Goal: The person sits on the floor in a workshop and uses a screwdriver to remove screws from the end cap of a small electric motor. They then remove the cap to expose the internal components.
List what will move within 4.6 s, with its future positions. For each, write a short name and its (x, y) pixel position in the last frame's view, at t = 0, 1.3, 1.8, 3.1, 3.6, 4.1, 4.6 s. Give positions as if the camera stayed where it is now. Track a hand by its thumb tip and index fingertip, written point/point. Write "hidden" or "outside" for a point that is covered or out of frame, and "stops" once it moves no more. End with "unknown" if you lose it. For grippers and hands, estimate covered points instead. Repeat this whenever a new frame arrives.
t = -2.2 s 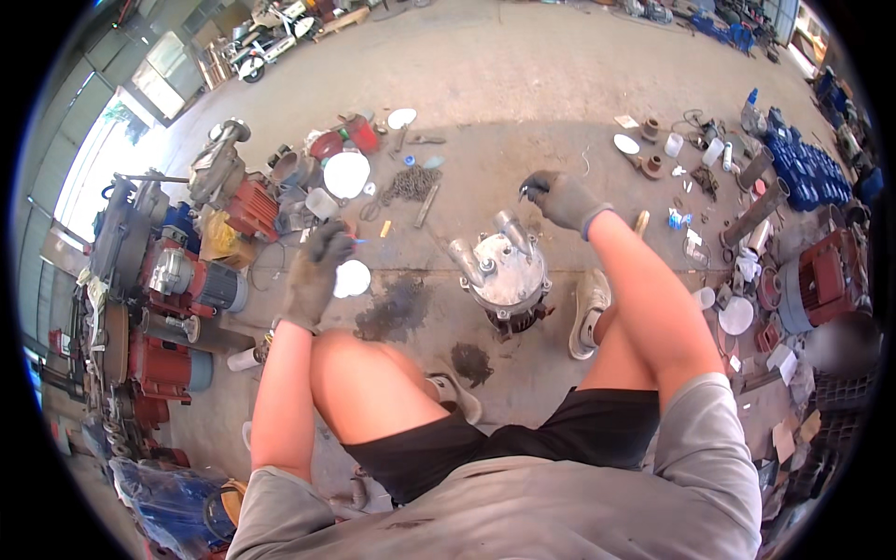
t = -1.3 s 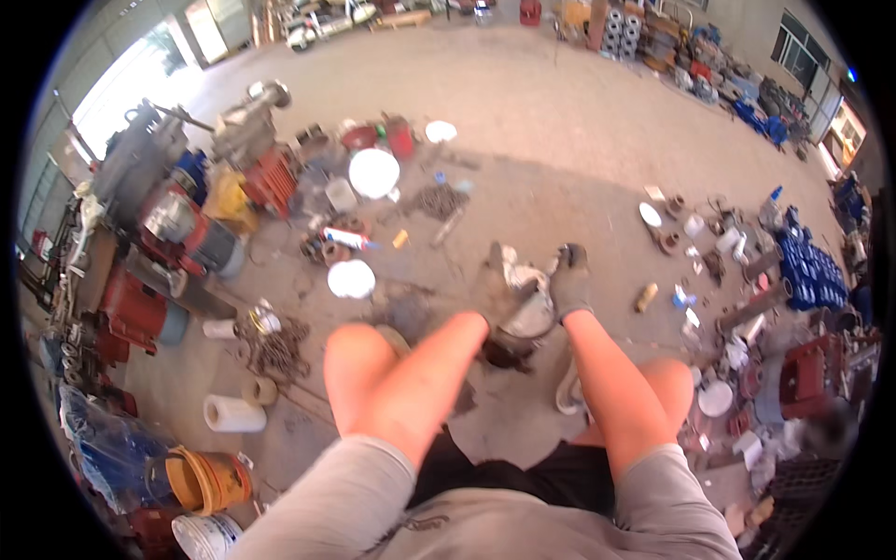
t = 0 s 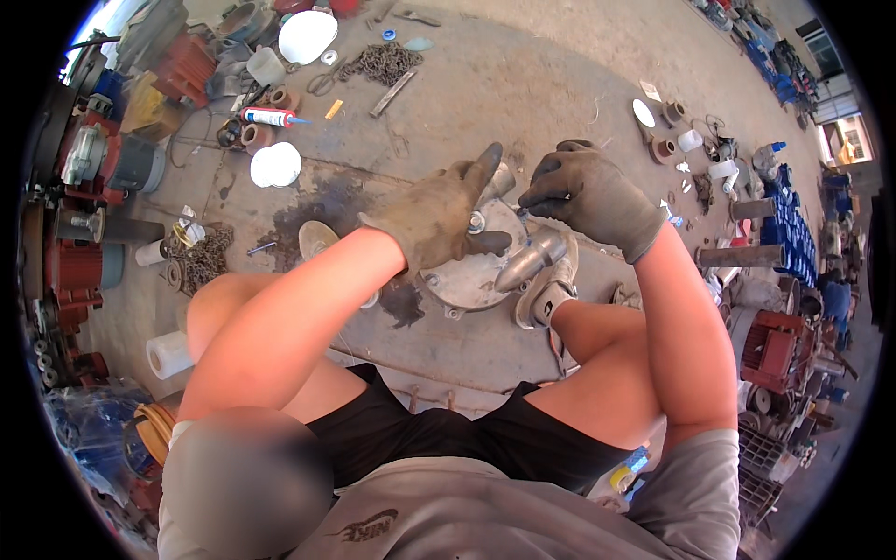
long silver hex key: (539, 204) (538, 213) (547, 214) (550, 174) (580, 234) (578, 221) (582, 207)
right hand: (539, 212)/(530, 201) (535, 216)/(535, 204) (547, 221)/(545, 210) (531, 145)/(546, 141) (606, 263)/(606, 261) (601, 217)/(590, 240) (589, 185)/(607, 204)

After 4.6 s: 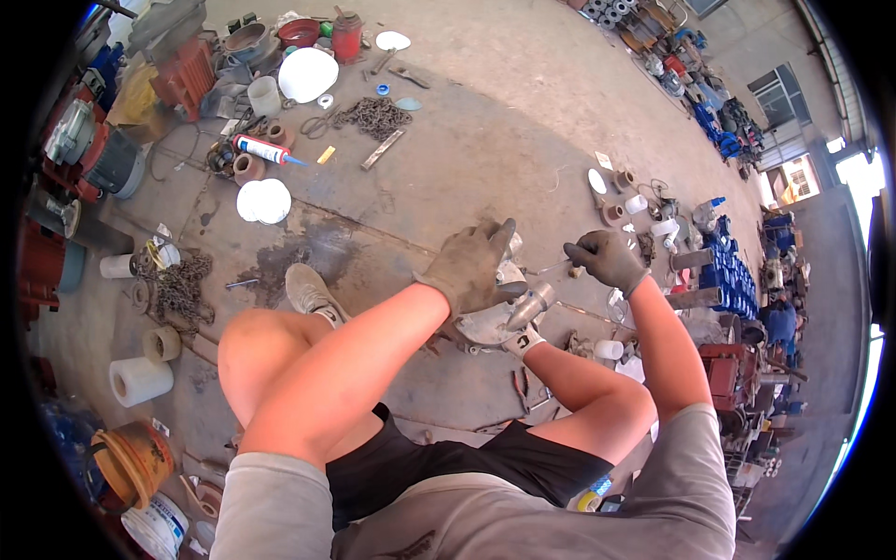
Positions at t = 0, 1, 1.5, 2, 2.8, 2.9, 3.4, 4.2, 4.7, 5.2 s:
long silver hex key: (560, 265) (541, 238) (527, 238) (523, 240) (568, 268) (553, 269) (554, 253) (565, 272) (551, 260) (542, 234)
left hand: (516, 289)/(506, 221) (539, 269)/(521, 258) (533, 262)/(517, 249) (528, 263)/(510, 229) (528, 234)/(518, 229) (526, 232)/(515, 230) (533, 273)/(525, 264) (536, 256)/(528, 250) (532, 270)/(523, 263) (533, 273)/(520, 259)
right hand: (567, 248)/(579, 262) (526, 227)/(541, 216) (501, 206)/(518, 210) (494, 202)/(512, 209) (586, 268)/(575, 291) (577, 259)/(578, 281) (561, 235)/(573, 245) (582, 280)/(572, 297) (561, 249)/(575, 250) (540, 230)/(551, 219)

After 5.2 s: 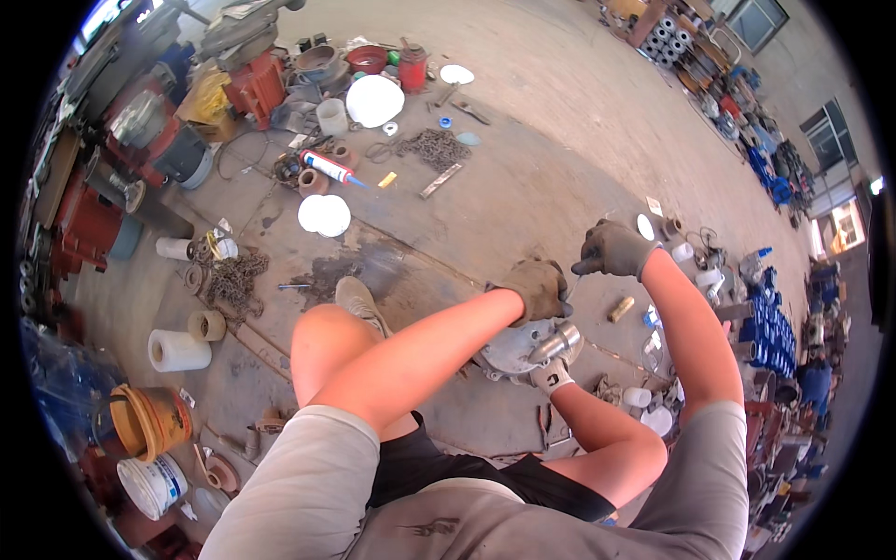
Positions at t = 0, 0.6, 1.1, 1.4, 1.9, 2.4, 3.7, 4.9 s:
long silver hex key: (578, 277) (587, 292) (584, 294) (585, 328) (562, 307) (594, 296) (584, 329) (561, 302)
left hand: (564, 312)/(554, 298) (565, 312)/(562, 299) (555, 303)/(558, 296) (560, 304)/(570, 287) (546, 251)/(547, 240) (504, 293)/(501, 287) (470, 359)/(482, 281) (471, 355)/(490, 290)
right hand: (576, 273)/(589, 263) (591, 284)/(604, 281) (601, 289)/(604, 286) (605, 350)/(604, 344) (565, 312)/(566, 306) (574, 312)/(568, 302) (593, 327)/(593, 318) (568, 298)/(562, 300)

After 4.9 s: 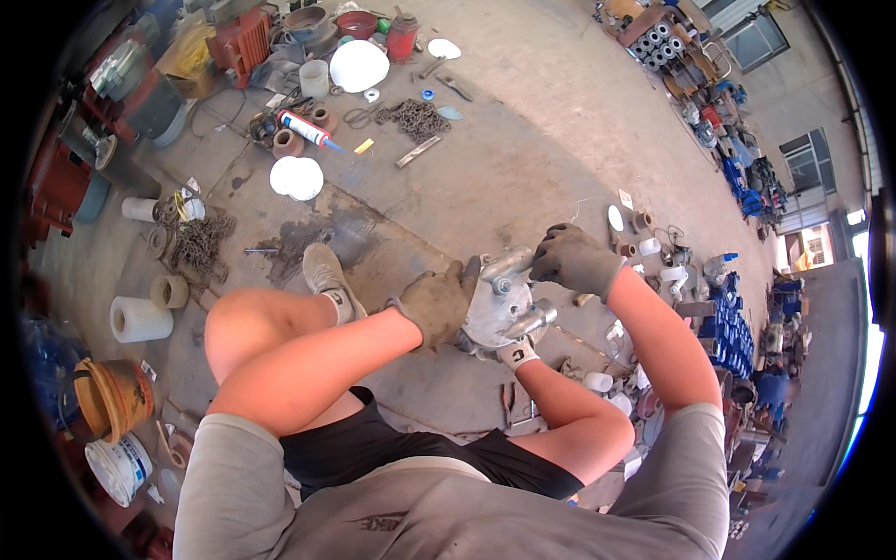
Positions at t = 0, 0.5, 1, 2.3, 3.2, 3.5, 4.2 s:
small electric pump motor with silver end cap: (496, 302) (496, 306) (497, 308) (459, 311) (507, 327) (491, 333) (496, 328)
long silver hex key: (536, 280) (531, 281) (542, 286) (542, 295) (658, 395) (543, 449) (539, 339)
left hand: (445, 329)/(467, 263) (450, 323)/(471, 261) (448, 330)/(469, 262) (484, 306)/(462, 257) (545, 360)/(580, 303) (533, 454)/(533, 423) (490, 360)/(465, 297)
right hand: (544, 276)/(537, 278) (546, 281)/(540, 287) (545, 296)/(545, 295) (551, 316)/(554, 312) (658, 403)/(667, 389) (576, 434)/(566, 422) (531, 338)/(535, 330)

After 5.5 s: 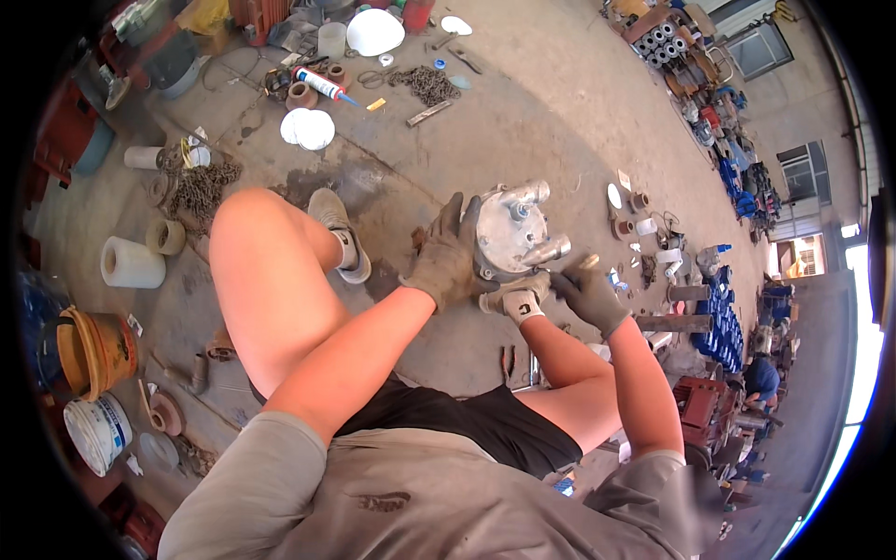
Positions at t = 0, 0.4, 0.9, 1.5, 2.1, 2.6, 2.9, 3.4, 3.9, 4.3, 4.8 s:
long silver hex key: (554, 274) (545, 299) (535, 290) (546, 274) (552, 283) (560, 308) (548, 288) (540, 290) (569, 281) (472, 276) (463, 267)
left hand: (488, 278)/(469, 198) (503, 279)/(476, 197) (495, 275)/(477, 197) (501, 275)/(478, 198) (494, 276)/(471, 198) (493, 273)/(475, 196) (497, 281)/(480, 203) (498, 280)/(474, 206) (485, 281)/(460, 226) (473, 284)/(478, 290) (462, 268)/(465, 280)
right hand: (556, 278)/(558, 288) (551, 300)/(544, 322) (534, 301)/(510, 323) (543, 272)/(537, 269) (543, 278)/(539, 280) (549, 275)/(537, 309) (551, 280)/(552, 312) (542, 289)/(535, 317) (566, 274)/(559, 272) (500, 228)/(497, 208) (486, 223)/(482, 211)

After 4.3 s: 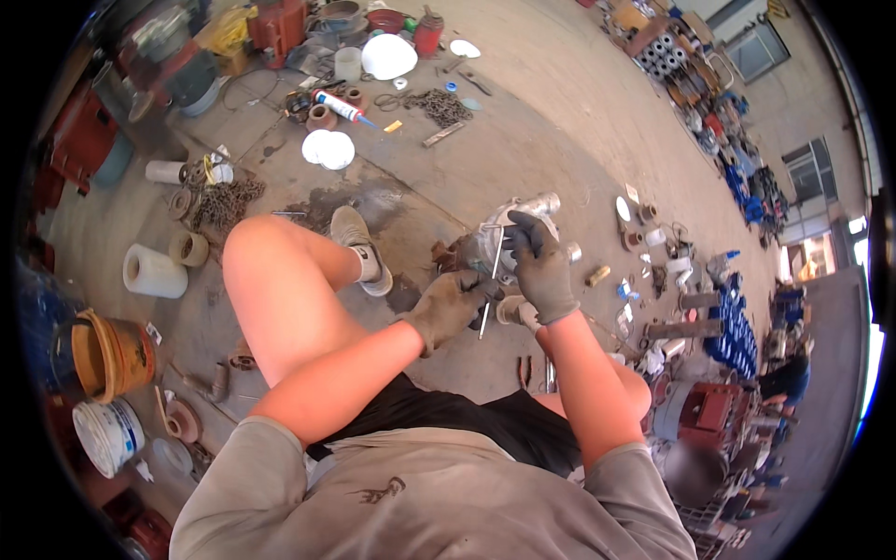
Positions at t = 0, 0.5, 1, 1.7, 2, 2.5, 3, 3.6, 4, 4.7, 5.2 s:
small electric pump motor with silver end cap: (501, 245) (505, 256) (506, 255) (493, 256) (500, 253) (493, 249) (504, 250) (516, 243) stops
long silver hex key: (491, 280) (483, 273) (468, 249) (444, 246) (429, 222) (448, 218) (460, 204) (454, 186) (487, 168) (488, 184) (480, 222)
left hand: (493, 286)/(497, 293) (482, 273)/(485, 285) (456, 261)/(455, 274) (421, 258)/(423, 255) (397, 224)/(398, 215) (412, 180)/(414, 192) (461, 156)/(461, 157) (431, 137)/(444, 136) (454, 141)/(470, 136) (462, 168)/(477, 169) (468, 225)/(475, 219)
right hand: (516, 235)/(512, 217) (502, 232)/(498, 221) (498, 226)/(495, 220) (480, 241)/(478, 219) (467, 233)/(476, 218) (521, 195)/(552, 194) (523, 202)/(552, 194) (513, 199)/(537, 177) (526, 199)/(528, 190) (531, 200)/(527, 194) (536, 200)/(526, 198)

